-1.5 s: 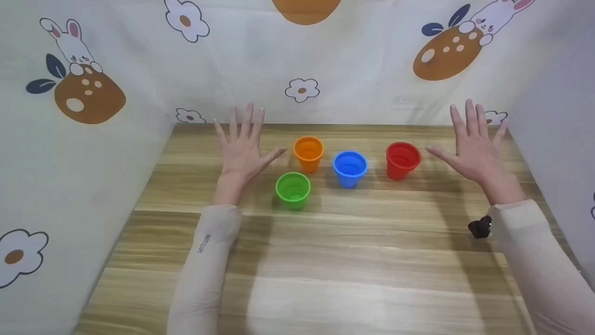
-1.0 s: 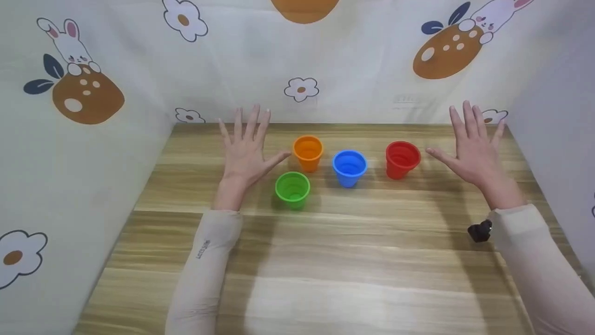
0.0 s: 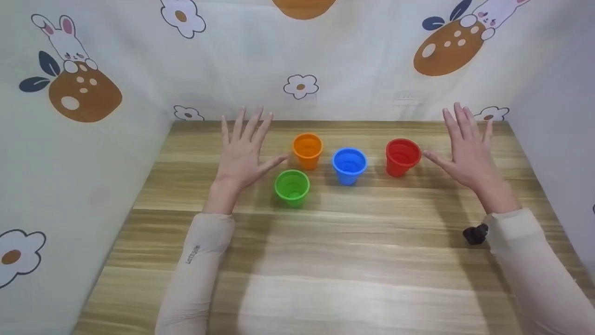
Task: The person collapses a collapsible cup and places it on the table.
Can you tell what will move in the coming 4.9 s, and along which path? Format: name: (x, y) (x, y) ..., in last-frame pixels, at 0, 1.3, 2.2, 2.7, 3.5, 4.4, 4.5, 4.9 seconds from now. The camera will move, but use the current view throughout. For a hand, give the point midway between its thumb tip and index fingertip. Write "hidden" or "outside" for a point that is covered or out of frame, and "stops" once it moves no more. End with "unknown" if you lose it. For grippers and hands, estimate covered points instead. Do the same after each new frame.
left hand: (276, 138) (268, 153) (268, 171) (272, 179) (276, 186) stops
right hand: (430, 133) (417, 146) (408, 156) (398, 162) (368, 174) (332, 185) (328, 187) (317, 192)

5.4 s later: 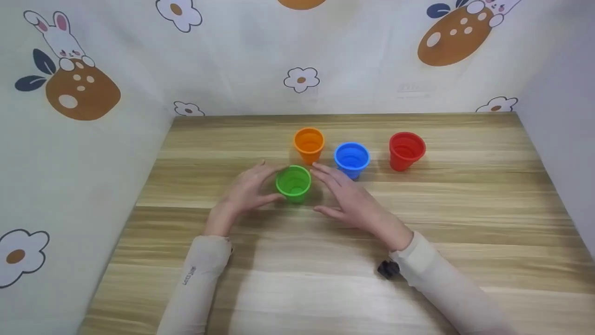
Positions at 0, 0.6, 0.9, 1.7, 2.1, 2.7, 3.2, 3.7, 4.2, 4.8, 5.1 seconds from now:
green collapsible cup: (294, 183) (294, 183) (294, 183) (296, 182) (298, 179) (306, 174) (315, 170) (325, 171) (336, 179) (341, 188) (342, 190)
left hand: (282, 185) (281, 184) (281, 185) (282, 182) (285, 179) (293, 173) (302, 168) (313, 162) (324, 166) (335, 178) (333, 182)
right hand: (309, 192) (302, 192) (302, 189) (304, 181) (306, 176) (314, 168) (325, 163) (332, 167) (340, 174) (347, 183) (348, 184)

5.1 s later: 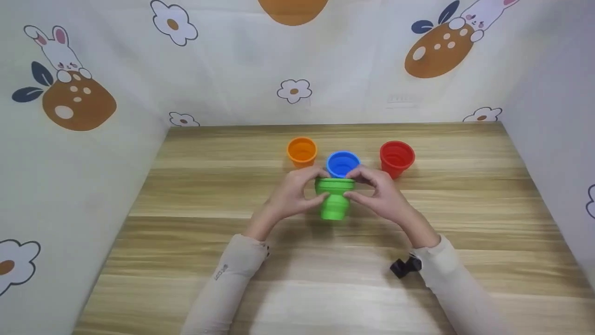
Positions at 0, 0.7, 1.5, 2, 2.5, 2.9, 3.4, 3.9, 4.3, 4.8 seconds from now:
green collapsible cup: (335, 197) (336, 198) (340, 191) (342, 190) (338, 188) (340, 188) (343, 188) (345, 189) (347, 192) (348, 193)
left hand: (325, 190) (326, 189) (328, 180) (328, 178) (324, 178) (325, 177) (329, 179) (332, 182) (336, 184) (338, 186)
right hand: (339, 192) (343, 190) (345, 181) (346, 180) (346, 183) (346, 182) (348, 180) (350, 179) stops

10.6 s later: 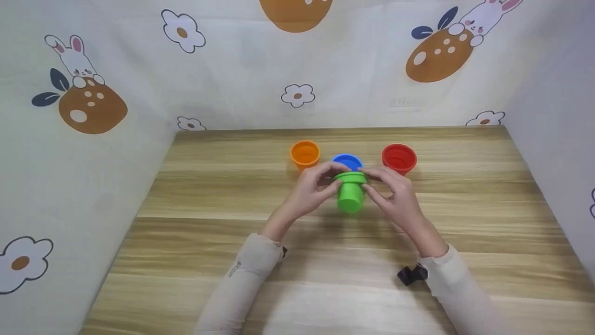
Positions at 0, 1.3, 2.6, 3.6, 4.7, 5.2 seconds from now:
right hand: (357, 181) (364, 177) (368, 175) (368, 175) (368, 176) (363, 178)

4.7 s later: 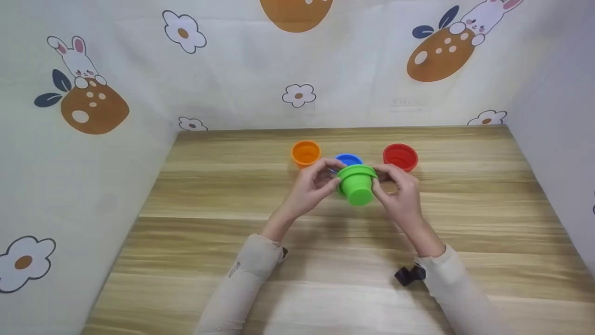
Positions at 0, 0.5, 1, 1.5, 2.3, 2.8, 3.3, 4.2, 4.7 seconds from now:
left hand: (339, 177) (341, 180) (346, 184) (346, 191) (341, 184) (342, 181) (340, 181) (344, 178) (349, 182)
right hand: (369, 176) (364, 177) (361, 184) (357, 190) (359, 186) (359, 182) stops

